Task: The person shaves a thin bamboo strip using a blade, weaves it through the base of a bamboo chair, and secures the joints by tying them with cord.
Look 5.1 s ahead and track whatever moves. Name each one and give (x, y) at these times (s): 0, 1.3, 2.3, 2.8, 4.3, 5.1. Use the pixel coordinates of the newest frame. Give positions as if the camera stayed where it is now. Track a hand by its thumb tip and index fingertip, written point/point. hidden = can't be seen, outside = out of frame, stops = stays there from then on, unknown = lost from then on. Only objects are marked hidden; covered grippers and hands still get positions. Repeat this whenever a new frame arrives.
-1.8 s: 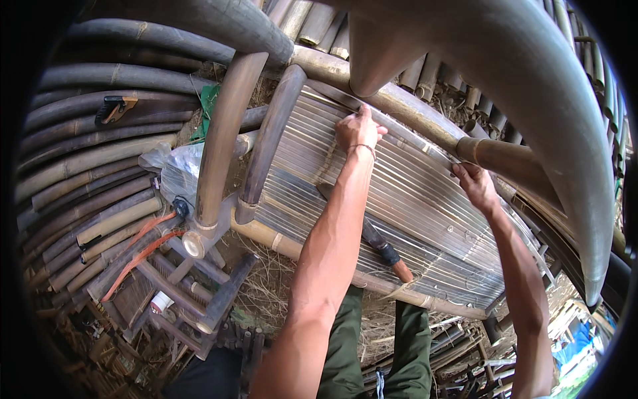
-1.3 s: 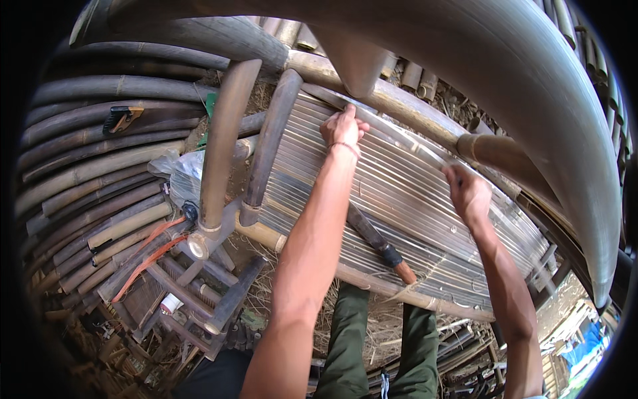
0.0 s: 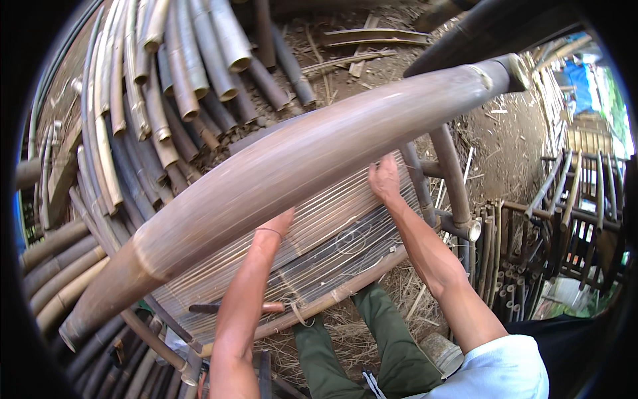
wooden-handled knife: (231, 308) (231, 308) (231, 308) (231, 308) (232, 275) (223, 299)
left hand: (289, 202)/(284, 181) (322, 165)/(331, 136) (248, 207)/(228, 206) (263, 224)/(233, 214) (350, 393)/(355, 392) (325, 397)/(329, 392)
right hand: (371, 164)/(380, 145) (355, 166)/(369, 139) (360, 161)/(371, 135) (326, 182)/(332, 159) (271, 259)/(256, 243) (263, 293)/(251, 281)

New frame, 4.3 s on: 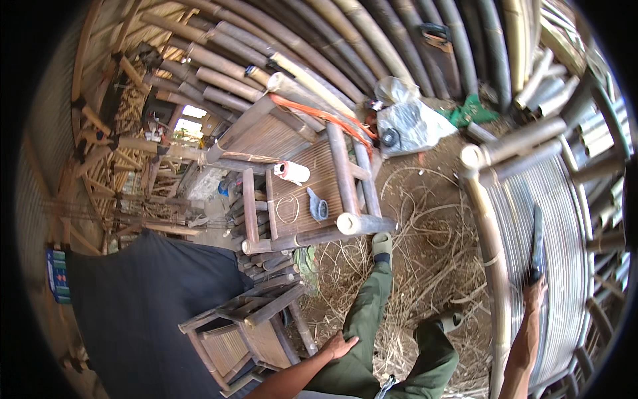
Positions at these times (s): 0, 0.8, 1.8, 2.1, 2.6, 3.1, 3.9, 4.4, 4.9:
wooden-handled knife: (537, 254) (529, 242) hidden hidden (515, 246) stops
thin orange cord strand: hidden hidden (294, 115) (287, 117) (311, 202) (280, 242) (393, 358) hidden outside
left hand: (359, 336)/(340, 331) (357, 306)/(352, 304) (292, 126)/(298, 124) (285, 129)/(290, 128) (281, 262)/(286, 272) (164, 279)/(168, 283) (245, 337)/(246, 338) outside (174, 204)/(177, 220)
right hand: (530, 287)/(542, 276) (527, 285)/(539, 278) (313, 109)/(312, 99) (298, 112)/(300, 106) (302, 117)/(282, 105) (318, 251)/(320, 238) (402, 378)/(391, 368) unknown

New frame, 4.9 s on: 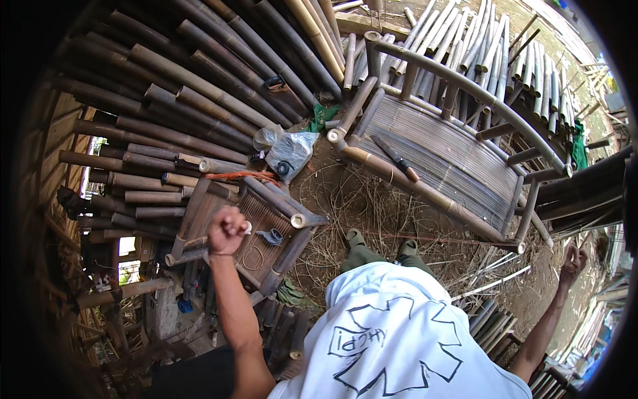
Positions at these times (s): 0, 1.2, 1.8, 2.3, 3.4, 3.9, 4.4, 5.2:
thin orange cord strand: (409, 237) (363, 201) (385, 175) hidden (402, 149) (397, 152) (398, 153) (394, 146)
left hand: (225, 210)/(227, 223) (250, 242)/(254, 239) (387, 193)/(389, 195) (374, 258)/(373, 258) (404, 159)/(404, 164) (397, 135)/(405, 137) (399, 123)/(409, 127) (395, 101)/(405, 105)
right hand: (571, 249)/(573, 247) (486, 136)/(484, 136) (404, 238)/(396, 230) (505, 159)/(500, 158) (413, 154)/(407, 152) (391, 162)/(385, 173) (391, 182)/(385, 185) (388, 196)/(385, 194)

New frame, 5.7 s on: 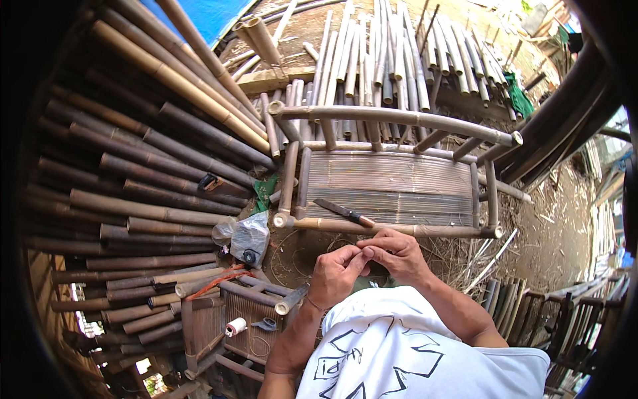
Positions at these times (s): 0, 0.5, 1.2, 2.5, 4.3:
thin orange cord strand: (363, 247) (391, 186) (395, 142) (394, 151) (397, 153)
left hand: (367, 255)/(367, 258) (384, 187)/(384, 190) (393, 142)/(392, 141) (392, 149)/(391, 148) (395, 153)/(394, 151)
right hand: (366, 253)/(360, 244) (399, 180)/(396, 185) (397, 143)/(395, 141) (397, 152)/(397, 150) (398, 153)/(399, 151)

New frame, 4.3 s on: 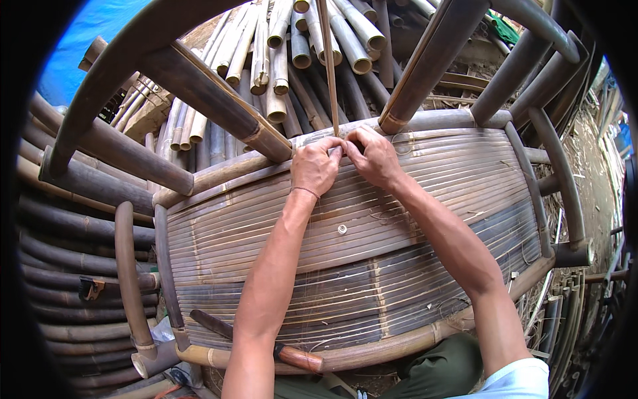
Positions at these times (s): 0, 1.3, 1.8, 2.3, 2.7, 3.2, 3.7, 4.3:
thin orange cord strand: (341, 146) (334, 146) (341, 143) (336, 145) (331, 155) (334, 143) (349, 144) (358, 145)
left hand: (339, 149)/(336, 144) (333, 145)/(334, 143) (337, 163)/(340, 155) (329, 161)/(327, 149) (329, 129)/(330, 125) (329, 131)/(329, 119) (338, 132)/(336, 123) (336, 131)/(334, 124)
right hand: (345, 145)/(346, 138) (343, 152)/(342, 139) (346, 117)/(352, 117) (344, 119)/(342, 114) (338, 127)/(345, 126) (338, 136)/(344, 129) (351, 150)/(365, 139) (378, 159)/(378, 169)

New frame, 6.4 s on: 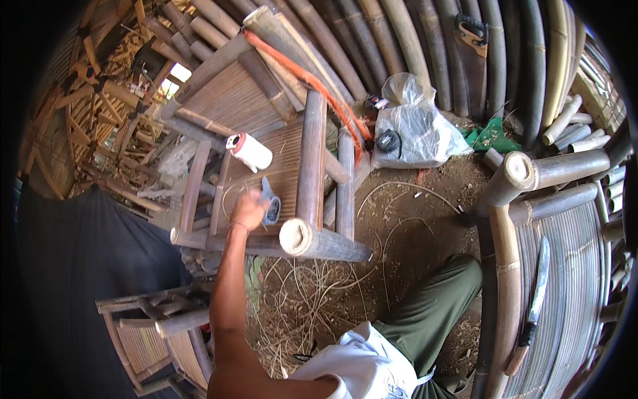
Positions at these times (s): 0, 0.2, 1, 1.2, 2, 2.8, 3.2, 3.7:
gray knit work glove: (271, 204) (271, 202) (567, 320) (571, 312) (521, 342) (510, 358) (502, 350) (511, 356)
left hand: (266, 198)/(260, 195) (271, 201)/(266, 199) (565, 323)/(577, 305) (571, 316)/(579, 295) (529, 306)/(538, 309) (521, 343)/(524, 350) (512, 339)/(516, 349) (530, 353)/(529, 362)

